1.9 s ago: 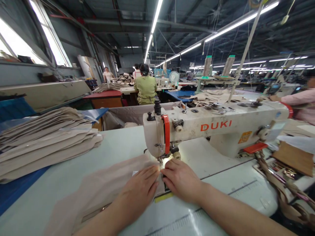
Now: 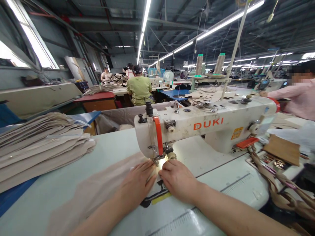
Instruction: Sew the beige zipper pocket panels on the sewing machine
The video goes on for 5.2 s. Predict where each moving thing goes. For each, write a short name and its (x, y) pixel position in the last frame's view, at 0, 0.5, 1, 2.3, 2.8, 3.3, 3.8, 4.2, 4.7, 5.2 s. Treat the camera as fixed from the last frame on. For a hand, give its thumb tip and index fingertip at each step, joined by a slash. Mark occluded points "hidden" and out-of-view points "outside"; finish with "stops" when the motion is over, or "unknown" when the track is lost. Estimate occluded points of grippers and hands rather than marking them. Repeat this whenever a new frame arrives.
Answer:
beige zipper pocket panel: (103, 187) outside hidden (24, 159) stops
left hand: (154, 173)/(157, 165) (134, 206)/(140, 180) unknown
right hand: (161, 176)/(163, 180) (159, 188)/(158, 193) (158, 195)/(155, 203) unknown

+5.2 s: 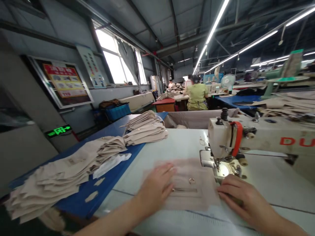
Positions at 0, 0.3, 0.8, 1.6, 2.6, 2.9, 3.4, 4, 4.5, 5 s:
beige zipper pocket panel: (180, 185) (176, 185) (176, 185) (176, 185) (176, 185) (176, 185) (173, 178) (172, 176) (175, 174) (175, 172)
small white label: hidden (109, 164) (109, 165) (112, 164) (222, 187) (220, 185) (206, 174) (209, 175) (212, 177) (212, 176)
left hand: (170, 182)/(175, 171) (110, 168)/(113, 165) (108, 169)/(111, 172) (119, 160)/(119, 161) (220, 191)/(222, 188) (214, 189)/(216, 188) (202, 174)/(204, 180) (207, 176)/(209, 183) (208, 176)/(213, 183) (209, 176)/(214, 181)
right hand: (221, 194)/(217, 198) (220, 195)/(216, 197) (219, 196)/(216, 199) (218, 192)/(214, 197) (219, 184)/(214, 183) (217, 181)/(213, 181) (220, 199)/(216, 202) (219, 199)/(216, 202) (219, 202)/(218, 204) (219, 201)/(218, 204)

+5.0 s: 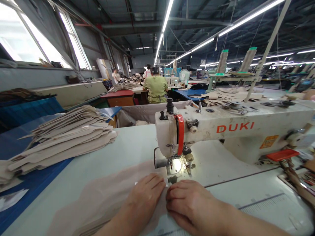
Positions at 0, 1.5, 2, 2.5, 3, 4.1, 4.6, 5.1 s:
beige zipper pocket panel: (108, 205) (116, 194) (121, 189) (123, 182) (123, 185) outside (83, 197) (68, 136)
small white label: (164, 184) (146, 171) (147, 170) (148, 168) (148, 166) (148, 194) hidden hidden
left hand: (160, 185)/(167, 187) (166, 181)/(172, 171) (166, 179)/(174, 171) (168, 177)/(174, 169) (168, 177)/(173, 172) (139, 210)/(145, 180) (41, 208)/(68, 188) (76, 137)/(78, 133)
right hand: (170, 215)/(171, 217) (174, 177)/(173, 178) (175, 176)/(175, 177) (175, 174)/(175, 176) (176, 178)/(177, 179) (175, 186)/(172, 191) (173, 192)/(169, 199) (174, 187)/(172, 197)

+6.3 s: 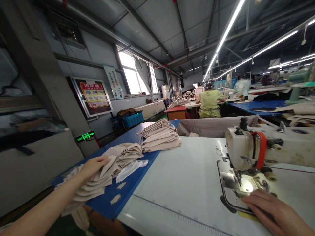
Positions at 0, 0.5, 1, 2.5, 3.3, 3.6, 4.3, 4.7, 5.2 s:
beige zipper pocket panel: (96, 164) (123, 166) (155, 169) (197, 196) (197, 196) (197, 196) (197, 196) (197, 196) (189, 190)
small white label: hidden hidden hidden hidden (129, 168) (130, 167) (132, 168) (144, 164) (225, 189)
right hand: (248, 205)/(241, 204) (248, 205)/(242, 207) (248, 200)/(242, 204) (245, 213)/(237, 215) (244, 213)/(237, 213) (244, 213)/(236, 213) (244, 213)/(235, 211) (244, 210)/(238, 214) (249, 207)/(244, 211)

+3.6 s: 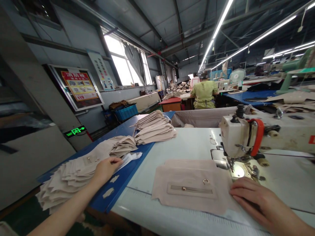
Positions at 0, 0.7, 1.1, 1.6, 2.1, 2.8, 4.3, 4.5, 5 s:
beige zipper pocket panel: (191, 186) (191, 186) (191, 186) (184, 180) (183, 179) (184, 175) (183, 175) (185, 172) (187, 165)
small white label: (122, 161) (124, 162) (137, 158) (218, 177) (225, 183) (203, 167) (202, 168) (206, 163) (208, 160)
left hand: (122, 161)/(121, 165) (126, 164)/(124, 170) (137, 160)/(138, 161) (213, 175)/(215, 182) (219, 181)/(223, 189) (225, 181)/(228, 186) (220, 186)/(229, 179) (224, 180)/(231, 174) (227, 174)/(233, 169)
right hand: (236, 198)/(228, 198) (236, 198)/(227, 197) (236, 195)/(230, 199) (241, 192)/(235, 196) (239, 203)/(234, 205) (239, 202)/(238, 206) (235, 187)/(233, 187) (236, 182)/(235, 182) (235, 175)/(235, 175)

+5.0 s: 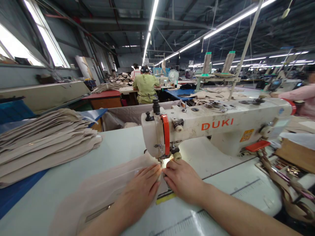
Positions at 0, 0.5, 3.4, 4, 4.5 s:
beige zipper pocket panel: (107, 193) (108, 193) outside stops
right hand: (164, 178)/(165, 177) (165, 178)/(166, 179) (162, 202)/(158, 205) (162, 200)/(160, 205) (163, 196)/(161, 203)

